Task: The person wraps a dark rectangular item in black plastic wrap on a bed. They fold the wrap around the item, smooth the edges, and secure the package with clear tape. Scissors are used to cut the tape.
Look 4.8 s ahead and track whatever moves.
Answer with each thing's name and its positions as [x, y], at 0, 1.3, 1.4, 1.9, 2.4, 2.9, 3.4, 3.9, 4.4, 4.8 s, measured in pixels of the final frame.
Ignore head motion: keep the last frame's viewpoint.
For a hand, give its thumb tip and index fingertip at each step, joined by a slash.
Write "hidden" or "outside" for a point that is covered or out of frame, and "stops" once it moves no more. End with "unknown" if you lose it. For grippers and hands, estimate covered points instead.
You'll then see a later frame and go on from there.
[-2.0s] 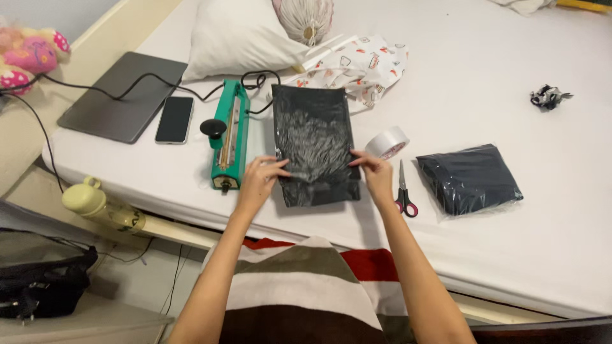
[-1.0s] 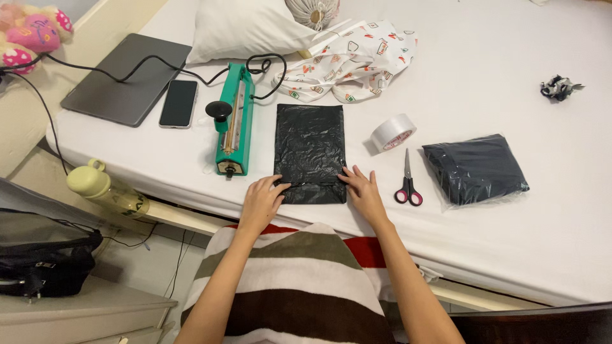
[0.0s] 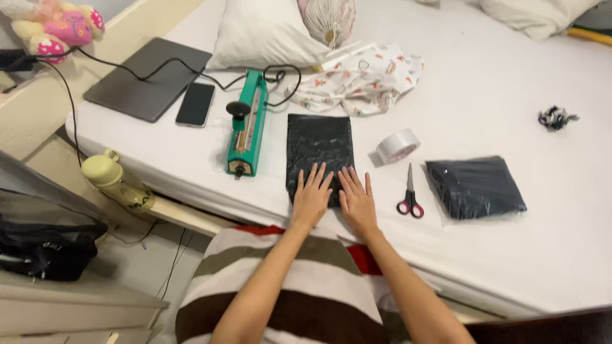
left hand: [332, 189]/[332, 171] [300, 185]/[299, 170] [302, 187]/[300, 172] [305, 190]/[302, 173] [304, 190]/[301, 174] [306, 191]/[307, 172] [307, 191]/[307, 176] [310, 181]/[313, 162] [314, 179]/[310, 162] [313, 177]/[312, 159]
right hand: [339, 192]/[339, 170] [371, 186]/[365, 176] [369, 182]/[364, 174] [357, 177]/[359, 170] [358, 172]/[359, 173] [350, 175]/[360, 159] [344, 178]/[349, 163] [331, 188]/[329, 169] [297, 153]/[297, 134] [291, 139]/[298, 118]

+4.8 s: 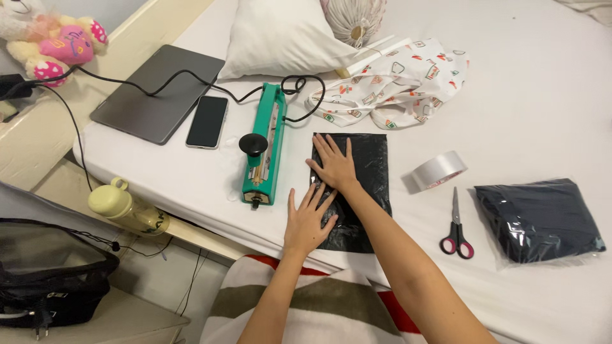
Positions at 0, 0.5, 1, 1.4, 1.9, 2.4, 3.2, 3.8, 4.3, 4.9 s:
left hand: [335, 215]/[333, 192] [339, 218]/[337, 191] [333, 215]/[336, 190] [337, 231]/[329, 199] [339, 227]/[332, 211] [337, 228]/[328, 208] [344, 246]/[339, 216] [338, 248]/[334, 219] [286, 189]/[281, 169] [323, 222]/[316, 205]
right hand: [307, 162]/[316, 137] [348, 162]/[346, 146] [384, 200]/[385, 179] [364, 233]/[366, 219] [354, 247]/[345, 232] [360, 246]/[353, 232] [392, 222]/[411, 201] [353, 252]/[363, 214] [358, 240]/[364, 213] [370, 233]/[381, 207]

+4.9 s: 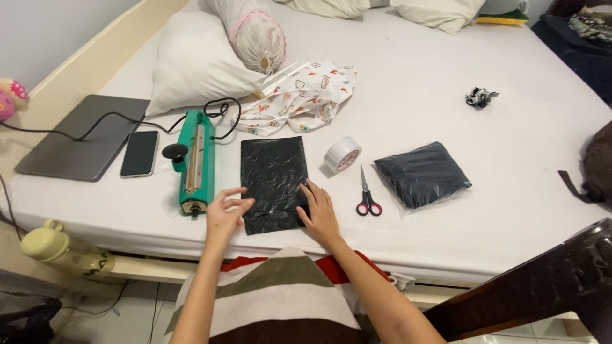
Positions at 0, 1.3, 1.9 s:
black plastic mailer package: [275, 183] [274, 184] [270, 171]
roll of clear tape: [342, 155] [342, 152] [286, 204]
left hand: [253, 203]/[246, 192] [278, 227]/[283, 213] [280, 214]/[274, 195]
right hand: [298, 209]/[303, 185] [330, 161]/[333, 158] [313, 197]/[294, 200]

